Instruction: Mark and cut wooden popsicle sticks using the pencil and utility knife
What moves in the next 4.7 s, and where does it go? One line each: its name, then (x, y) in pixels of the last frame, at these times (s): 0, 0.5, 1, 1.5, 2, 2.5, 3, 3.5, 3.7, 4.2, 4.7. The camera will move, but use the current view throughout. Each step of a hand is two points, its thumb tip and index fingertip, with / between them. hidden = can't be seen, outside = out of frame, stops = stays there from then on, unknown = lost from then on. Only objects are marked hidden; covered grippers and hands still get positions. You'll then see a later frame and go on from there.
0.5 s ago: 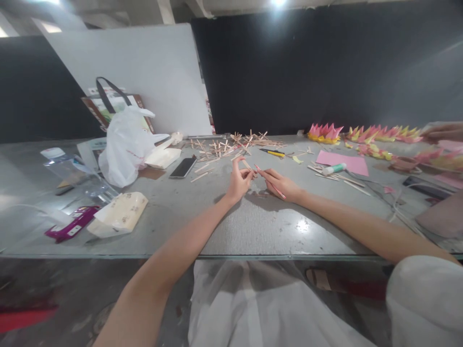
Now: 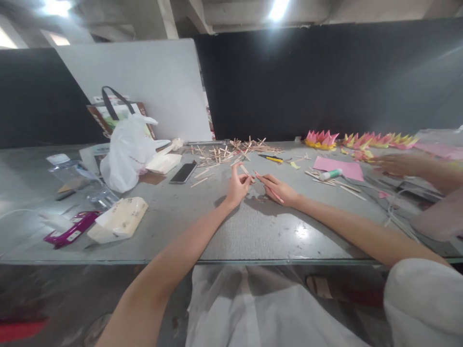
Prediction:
pink pencil: (270, 189) (270, 188) (270, 188) (269, 190) (269, 190) (269, 191) (251, 206) stops
yellow and black utility knife: (272, 158) (272, 158) (272, 158) (272, 158) (272, 158) (272, 158) (272, 158) (272, 158) (274, 150) (278, 143) (265, 154)
wooden popsicle stick: (246, 172) (245, 172) (248, 172) (252, 172) (251, 173) (249, 173) (246, 174) (246, 175) (249, 168) (262, 181) (255, 181)
left hand: (254, 175)/(244, 164) (253, 176)/(243, 165) (255, 177)/(248, 164) (256, 181)/(253, 163) (254, 179)/(252, 174) (252, 179)/(251, 176) (250, 179)/(249, 176) (248, 177)/(248, 174) (251, 176)/(250, 173) (256, 184)/(256, 183) (254, 183)/(253, 184)
right hand: (265, 189)/(255, 175) (265, 188)/(254, 177) (265, 188)/(254, 176) (265, 189)/(253, 178) (263, 190)/(252, 183) (263, 191)/(254, 186) (263, 186)/(252, 180) (268, 156)/(267, 157) (272, 150)/(277, 153) (279, 123)/(278, 136) (252, 141)/(260, 147)

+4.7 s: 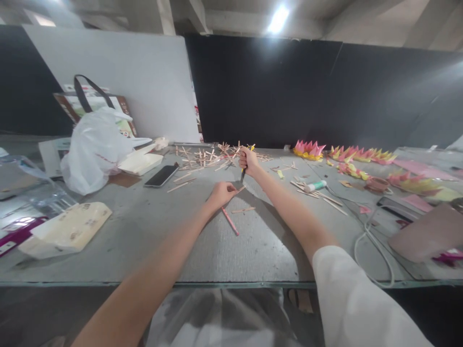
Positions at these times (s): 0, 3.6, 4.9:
left hand: (238, 193)/(237, 193) (213, 182)/(214, 178) (212, 182)/(214, 178)
right hand: (238, 148)/(246, 155) (233, 160)/(243, 167) (232, 161)/(242, 168)

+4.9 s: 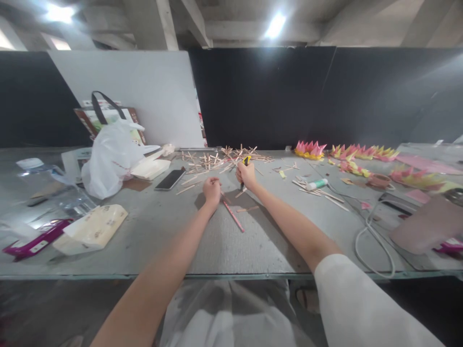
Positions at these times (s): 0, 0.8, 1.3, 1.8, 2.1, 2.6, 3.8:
yellow and black utility knife: (245, 172) (241, 166) (275, 180) (266, 182) (262, 185) (260, 186) (252, 191)
wooden popsicle stick: (240, 194) (235, 183) (253, 184) (244, 177) (243, 177) (243, 179) (235, 175)
right hand: (235, 162)/(245, 168) (235, 149)/(239, 160) (282, 173)/(276, 176) (273, 184)/(268, 180) (268, 188)/(263, 182) (265, 190)/(260, 183) (255, 200)/(253, 191)

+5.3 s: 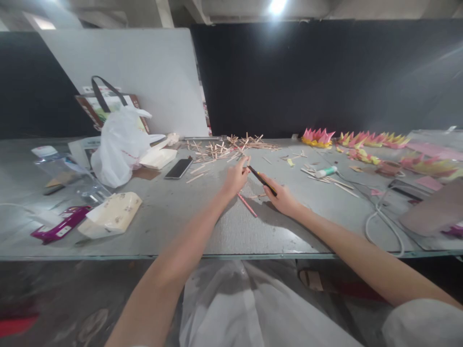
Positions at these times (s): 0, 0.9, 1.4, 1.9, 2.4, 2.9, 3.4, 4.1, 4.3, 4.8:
left hand: (248, 171)/(251, 159) (249, 169)/(251, 157) (250, 169)/(252, 157) (250, 169)/(254, 156) (251, 168)/(252, 155) (248, 169)/(250, 156) (241, 168)/(239, 161) (253, 171)/(247, 168) stops

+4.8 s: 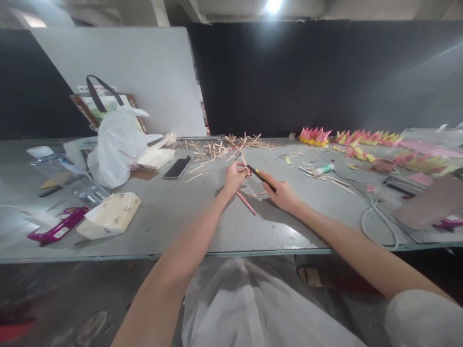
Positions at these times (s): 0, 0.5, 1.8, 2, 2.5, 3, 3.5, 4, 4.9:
yellow and black utility knife: (261, 177) (261, 179) (262, 178) (263, 176) (266, 174) (273, 164) (270, 169) stops
wooden popsicle stick: (244, 161) (244, 162) (244, 159) (244, 158) (243, 156) (252, 157) (251, 157) (251, 157) (255, 155)
left hand: (251, 168)/(245, 167) (251, 170)/(248, 161) (251, 166)/(246, 157) (252, 165)/(245, 156) (249, 159)/(246, 161) (257, 157)/(255, 157) (255, 156)/(254, 156) (255, 156)/(254, 157) (254, 161)/(254, 167)
right hand: (264, 185)/(259, 172) (264, 186)/(259, 173) (264, 186)/(259, 171) (266, 183)/(261, 170) (268, 182)/(264, 167) (274, 175)/(272, 157) (274, 176)/(268, 162) (274, 177)/(268, 163) (271, 177)/(265, 165)

